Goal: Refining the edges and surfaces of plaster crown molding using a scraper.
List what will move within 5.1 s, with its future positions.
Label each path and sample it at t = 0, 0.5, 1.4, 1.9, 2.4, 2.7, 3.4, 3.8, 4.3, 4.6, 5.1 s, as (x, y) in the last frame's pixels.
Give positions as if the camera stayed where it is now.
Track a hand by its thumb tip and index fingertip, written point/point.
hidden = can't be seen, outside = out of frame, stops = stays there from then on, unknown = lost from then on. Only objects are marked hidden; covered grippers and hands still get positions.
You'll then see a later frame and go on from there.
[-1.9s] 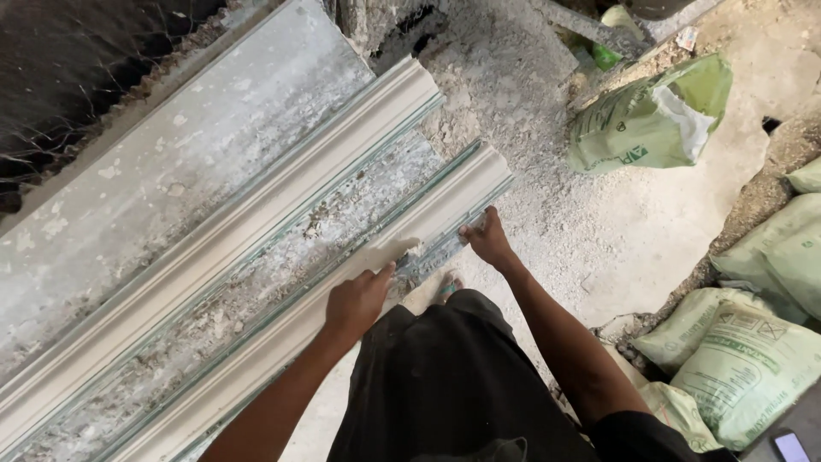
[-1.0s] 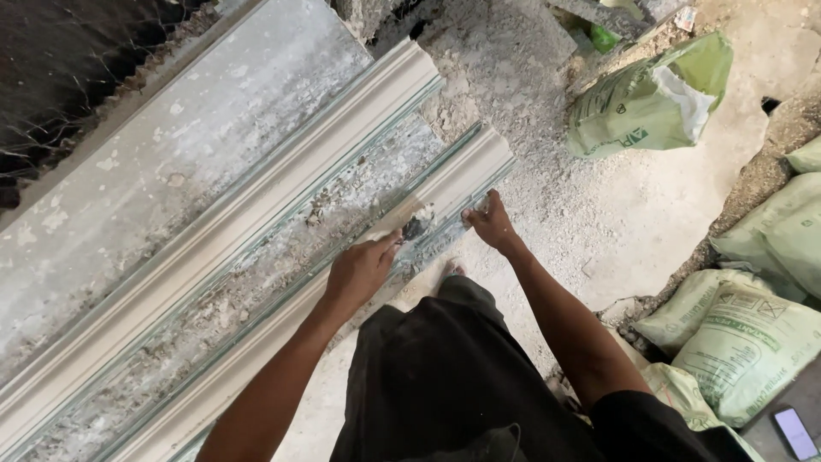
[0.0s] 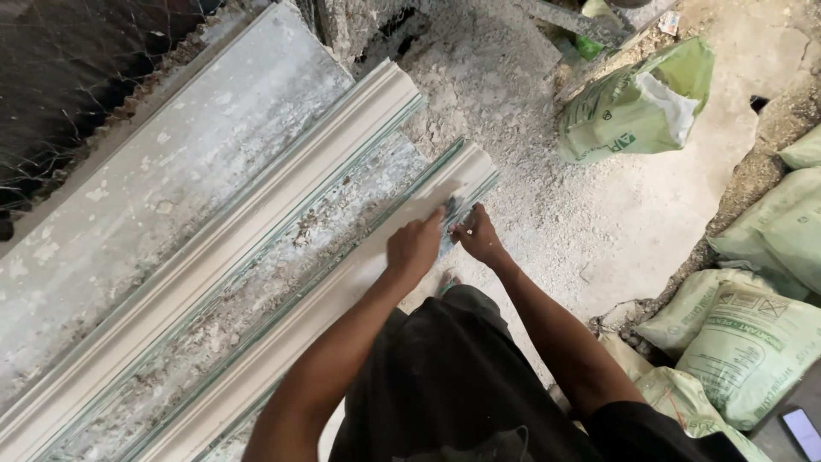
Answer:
plaster-covered metal scraper with purple and yellow handle: (445, 212) (390, 256) (349, 300) (393, 272) (385, 256) (305, 335) outside outside outside outside outside
left hand: (437, 230)/(440, 211) (378, 278)/(381, 256) (331, 323)/(336, 299) (382, 291)/(386, 269) (380, 277)/(381, 264) (311, 361)/(302, 344) outside outside outside outside outside
right hand: (447, 226)/(464, 210) (471, 221)/(482, 209) (486, 203)/(467, 202) (483, 197)/(471, 204) (501, 185)/(487, 188) (552, 106)/(553, 113) outside outside outside outside outside

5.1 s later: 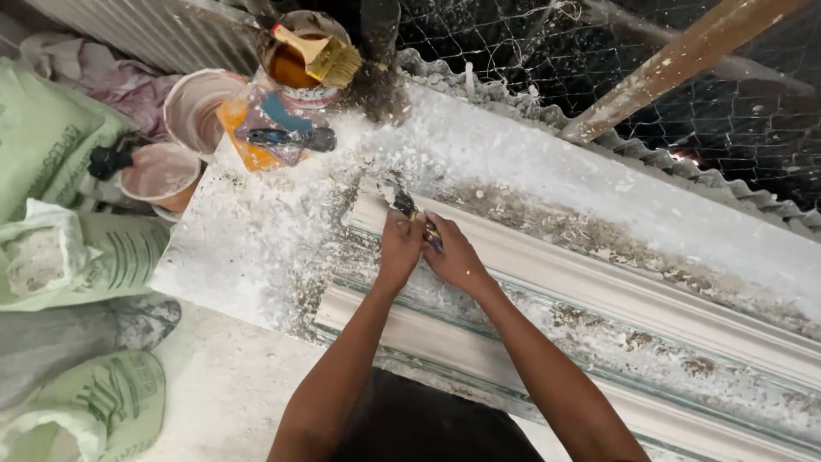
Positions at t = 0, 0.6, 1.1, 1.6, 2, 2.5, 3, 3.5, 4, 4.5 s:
plaster-covered metal scraper with purple and yellow handle: (412, 213) (428, 213) (399, 194) (405, 193) (388, 190) (371, 181) (373, 183) (353, 179) (394, 161) (428, 119)
left hand: (420, 215)/(412, 222) (409, 211)/(413, 208) (382, 197)/(386, 198) (388, 199)/(392, 197) (370, 193)/(372, 193) (360, 180)/(363, 172) (361, 210)/(355, 191) (349, 198)/(348, 189) (393, 166)/(394, 167) (421, 117)/(429, 115)
right hand: (423, 248)/(429, 212) (442, 224)/(438, 215) (413, 198)/(413, 194) (424, 201)/(425, 198) (403, 201)/(400, 193) (391, 195)/(388, 190) (376, 194)/(380, 185) (361, 191)/(366, 201) (465, 229)/(461, 226) (515, 241)/(524, 233)

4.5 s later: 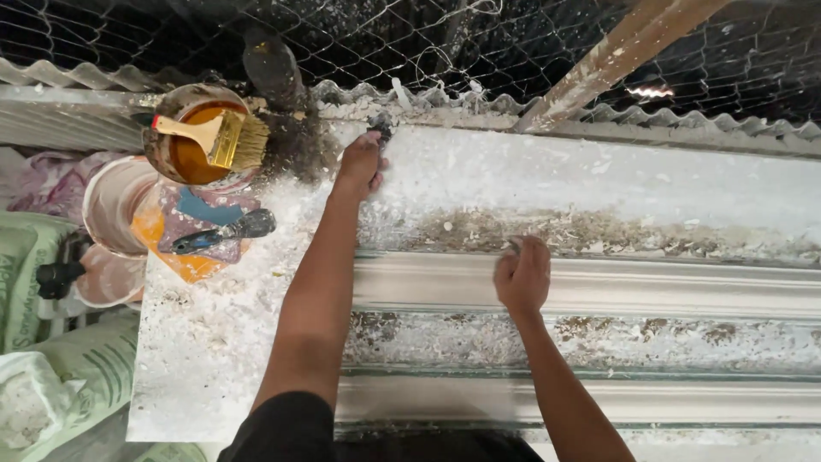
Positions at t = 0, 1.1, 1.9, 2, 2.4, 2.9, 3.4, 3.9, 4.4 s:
plaster-covered metal scraper with purple and yellow handle: (377, 141) (338, 264) (342, 266) (390, 267) (456, 266) (646, 277) (819, 290) outside outside
left hand: (369, 142)/(376, 135) (304, 272)/(327, 256) (305, 262)/(327, 257) (361, 267)/(380, 264) (428, 265)/(442, 263) (623, 273)/(631, 271) (800, 283)/(803, 281) outside outside
right hand: (510, 256)/(517, 242) (515, 259)/(513, 252) (605, 318)/(624, 299) (603, 319)/(624, 298) (594, 313)/(625, 298) (603, 316)/(640, 303) (789, 357)/(811, 343) outside outside

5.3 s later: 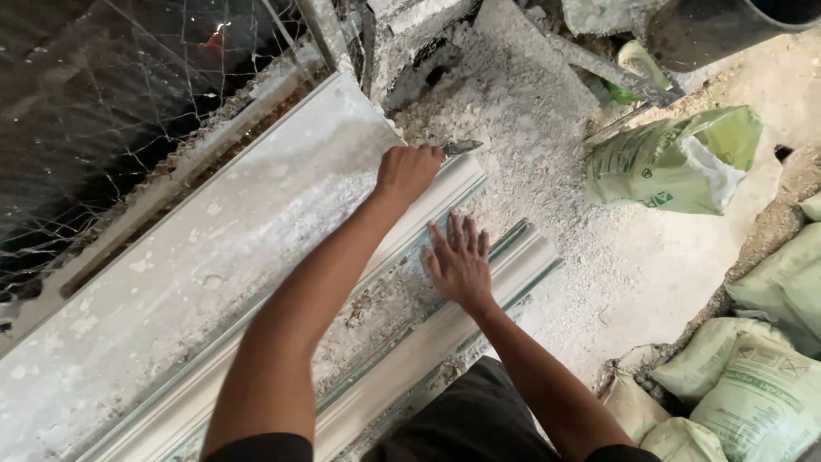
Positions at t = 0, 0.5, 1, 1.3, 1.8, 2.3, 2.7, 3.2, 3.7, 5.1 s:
plaster-covered metal scraper with purple and yellow handle: (444, 151) (399, 242) (409, 255) (454, 218) (463, 215) (464, 211) (482, 186) (339, 326) outside outside
left hand: (426, 157)/(428, 159) (398, 264)/(389, 245) (403, 278)/(405, 259) (449, 241)/(449, 223) (458, 237)/(460, 219) (459, 234)/(458, 217) (481, 203)/(481, 187) (344, 351)/(331, 325) outside outside
right hand: (428, 253)/(429, 221) (435, 244)/(432, 209) (484, 248)/(488, 218) (486, 248)/(493, 217) (493, 249)/(498, 220) (491, 247)/(500, 214) (485, 241)/(490, 208) (493, 193)/(504, 164) (138, 406)/(113, 399) outside

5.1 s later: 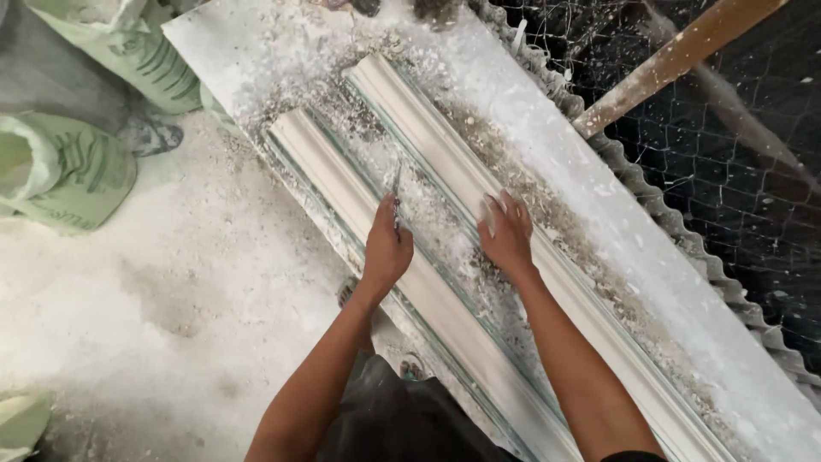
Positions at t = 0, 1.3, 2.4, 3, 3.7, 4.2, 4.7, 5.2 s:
plaster-covered metal scraper with purple and yellow handle: (395, 200) (385, 98) (364, 84) (340, 110) (336, 63) (343, 92) (399, 165) (472, 258)
left hand: (400, 229)/(391, 191) (403, 132)/(389, 102) (374, 107)/(363, 82) (329, 124)/(333, 111) (312, 58)/(322, 66) (314, 85)/(328, 94) (371, 160)/(385, 169) (446, 257)/(462, 263)
right hand: (482, 221)/(486, 197) (457, 194)/(469, 174) (459, 193)/(471, 174) (449, 196)/(463, 178) (415, 250)/(434, 250) (400, 252)/(423, 250) (396, 257)/(417, 254) (397, 278)/(417, 278)

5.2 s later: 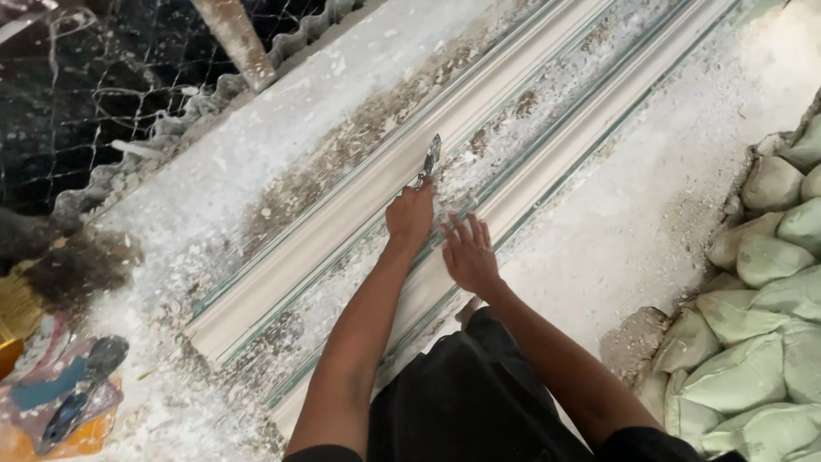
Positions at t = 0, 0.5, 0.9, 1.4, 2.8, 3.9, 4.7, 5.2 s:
plaster-covered metal scraper with purple and yellow handle: (426, 171) (529, 62) (480, 25) (496, 10) (646, 8) (519, 276) (219, 358) (74, 393)
left hand: (425, 198)/(429, 182) (527, 85)/(529, 73) (484, 43)/(479, 39) (503, 23)/(495, 20) (651, 18)/(641, 5) (526, 279)/(535, 272) (222, 362)/(251, 355) (46, 426)/(32, 425)
right hand: (445, 247)/(443, 228) (561, 156)/(563, 131) (597, 118)/(592, 98) (581, 105)/(574, 88) (653, 20)/(651, 5) (489, 172)/(487, 180) (262, 368)/(226, 354) (104, 398)/(85, 381)

